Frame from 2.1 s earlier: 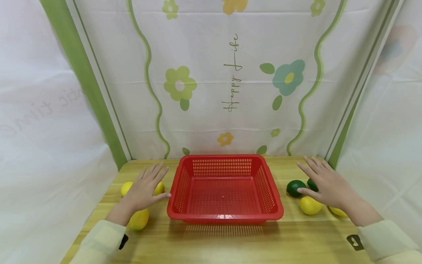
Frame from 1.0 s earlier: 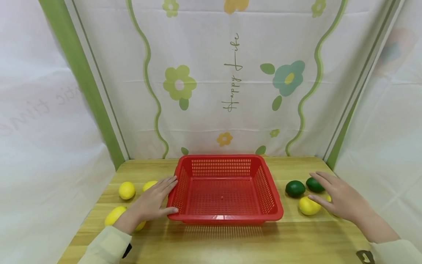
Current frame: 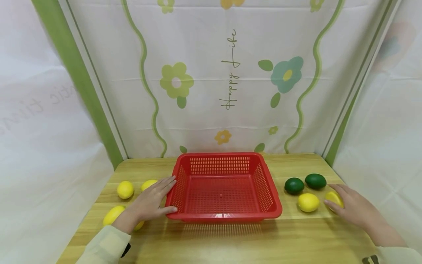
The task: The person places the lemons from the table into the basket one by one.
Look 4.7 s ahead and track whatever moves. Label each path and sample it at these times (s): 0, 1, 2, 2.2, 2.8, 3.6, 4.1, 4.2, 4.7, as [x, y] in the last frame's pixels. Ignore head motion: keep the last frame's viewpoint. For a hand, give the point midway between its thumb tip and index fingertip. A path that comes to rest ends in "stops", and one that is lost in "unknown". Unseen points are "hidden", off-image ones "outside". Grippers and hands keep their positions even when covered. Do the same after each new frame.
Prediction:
yellow lemon: [334, 200] [334, 200] [331, 199] [332, 198] [333, 197] [332, 187] [325, 178] [323, 177] [315, 173]

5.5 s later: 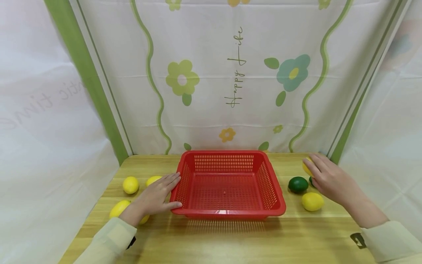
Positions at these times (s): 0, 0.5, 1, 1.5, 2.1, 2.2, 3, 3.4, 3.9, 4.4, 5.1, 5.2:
yellow lemon: [309, 167] [297, 167] [283, 169] [272, 170] [259, 174] [256, 175] [245, 182] [238, 185] [232, 188] [231, 190] [226, 193] [238, 176]
right hand: [311, 168] [298, 169] [283, 169] [270, 173] [257, 177] [255, 179] [243, 185] [237, 187] [232, 191] stops

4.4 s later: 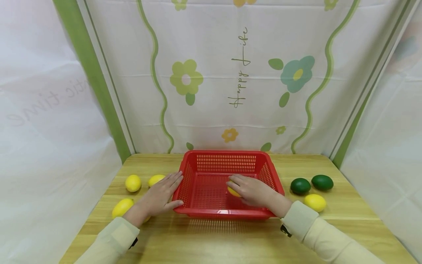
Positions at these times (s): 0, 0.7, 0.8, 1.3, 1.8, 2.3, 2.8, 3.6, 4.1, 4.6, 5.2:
yellow lemon: [235, 190] [231, 193] [242, 172] stops
right hand: [233, 193] [230, 192] [231, 191] [234, 189] [237, 187] [248, 180] [268, 174] [298, 177] [312, 188] [315, 201] [314, 205]

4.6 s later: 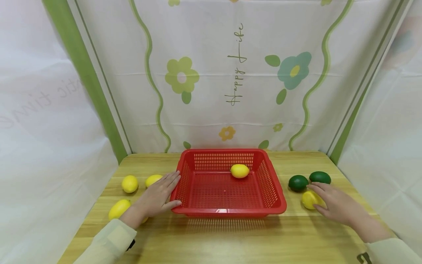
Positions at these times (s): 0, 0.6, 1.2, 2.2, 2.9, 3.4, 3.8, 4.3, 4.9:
yellow lemon: [312, 199] [311, 200] [311, 200] [309, 200] [311, 200] [313, 195] [313, 187] [309, 178] [302, 169]
right hand: [313, 198] [313, 202] [311, 202] [309, 203] [311, 203] [312, 199] [312, 189] [309, 180] [301, 172]

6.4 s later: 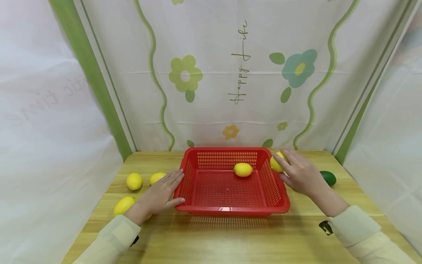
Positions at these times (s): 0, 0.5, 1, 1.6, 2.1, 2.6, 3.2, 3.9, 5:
yellow lemon: [279, 162] [267, 164] [255, 169] [245, 175] [242, 178] [241, 180] [240, 184] [225, 190] [225, 190]
right hand: [276, 163] [268, 166] [254, 171] [244, 178] [240, 182] [239, 183] [238, 186] [239, 185] [248, 178]

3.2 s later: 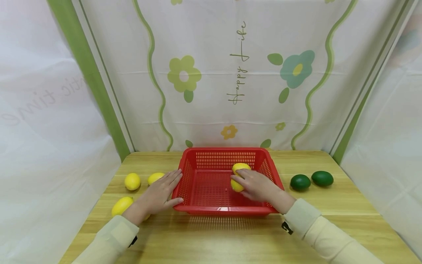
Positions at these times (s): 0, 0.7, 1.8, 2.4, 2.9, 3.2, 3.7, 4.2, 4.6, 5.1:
yellow lemon: [238, 184] [224, 190] stops
right hand: [236, 186] [238, 185] [246, 178] [267, 168] [286, 165] [290, 166] [295, 173] [296, 178] stops

